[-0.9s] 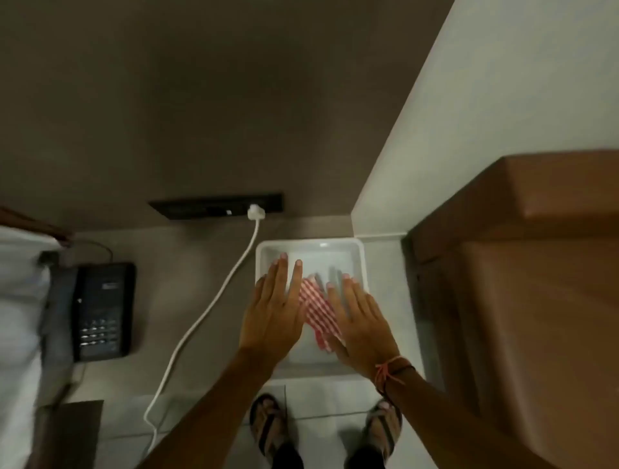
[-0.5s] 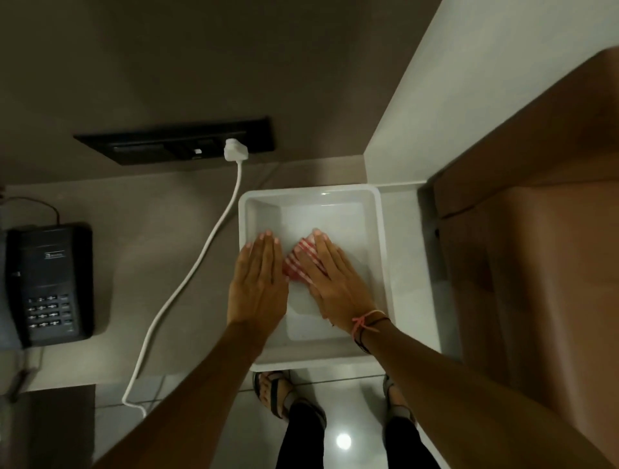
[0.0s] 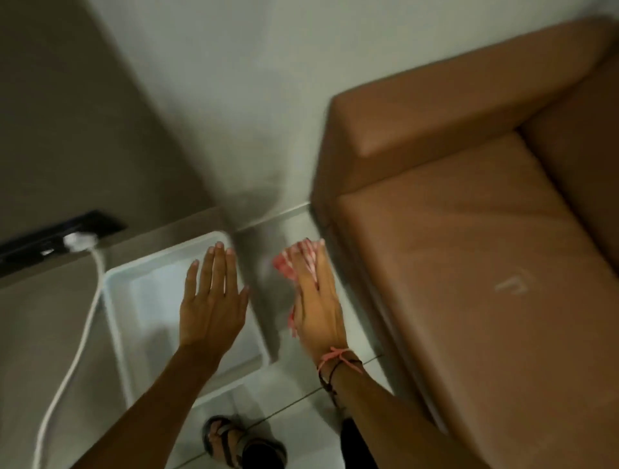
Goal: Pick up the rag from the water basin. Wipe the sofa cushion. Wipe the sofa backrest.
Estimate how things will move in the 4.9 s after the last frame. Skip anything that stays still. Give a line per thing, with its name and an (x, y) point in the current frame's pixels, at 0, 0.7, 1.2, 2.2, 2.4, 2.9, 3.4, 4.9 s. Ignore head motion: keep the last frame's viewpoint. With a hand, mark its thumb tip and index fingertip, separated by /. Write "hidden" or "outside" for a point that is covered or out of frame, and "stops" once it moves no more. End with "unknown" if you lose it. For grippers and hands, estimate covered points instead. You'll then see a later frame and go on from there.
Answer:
red and white checkered rag: (296, 276) (557, 293) (545, 277) (534, 291) (460, 340) (534, 319) outside outside
left hand: (244, 284)/(220, 254) (458, 248)/(455, 221) (453, 246)/(456, 220) (452, 247)/(457, 222) (454, 249)/(455, 223) (510, 256)/(496, 234) outside outside
right hand: (277, 280)/(280, 243) (558, 280)/(568, 262) (545, 272)/(552, 251) (530, 290)/(543, 266) (464, 347)/(451, 320) (537, 316)/(519, 308) outside outside

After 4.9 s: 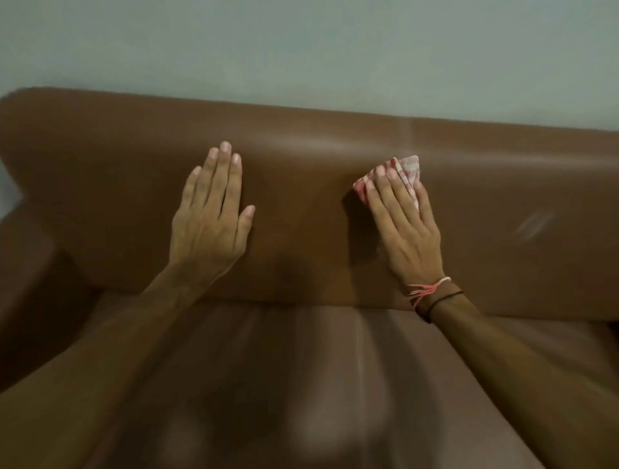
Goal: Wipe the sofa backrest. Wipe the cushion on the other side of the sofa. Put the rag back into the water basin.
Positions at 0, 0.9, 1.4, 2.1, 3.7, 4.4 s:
red and white checkered rag: (390, 186) (570, 210) (602, 193) (554, 394) (430, 420) outside
left hand: (247, 199)/(228, 153) (482, 183)/(489, 140) (478, 185)/(487, 142) (422, 435)/(397, 395) outside/(377, 441) outside
right hand: (399, 209)/(378, 174) (549, 234)/(560, 199) (580, 197)/(597, 169) (545, 406)/(537, 373) (442, 440)/(420, 402) outside

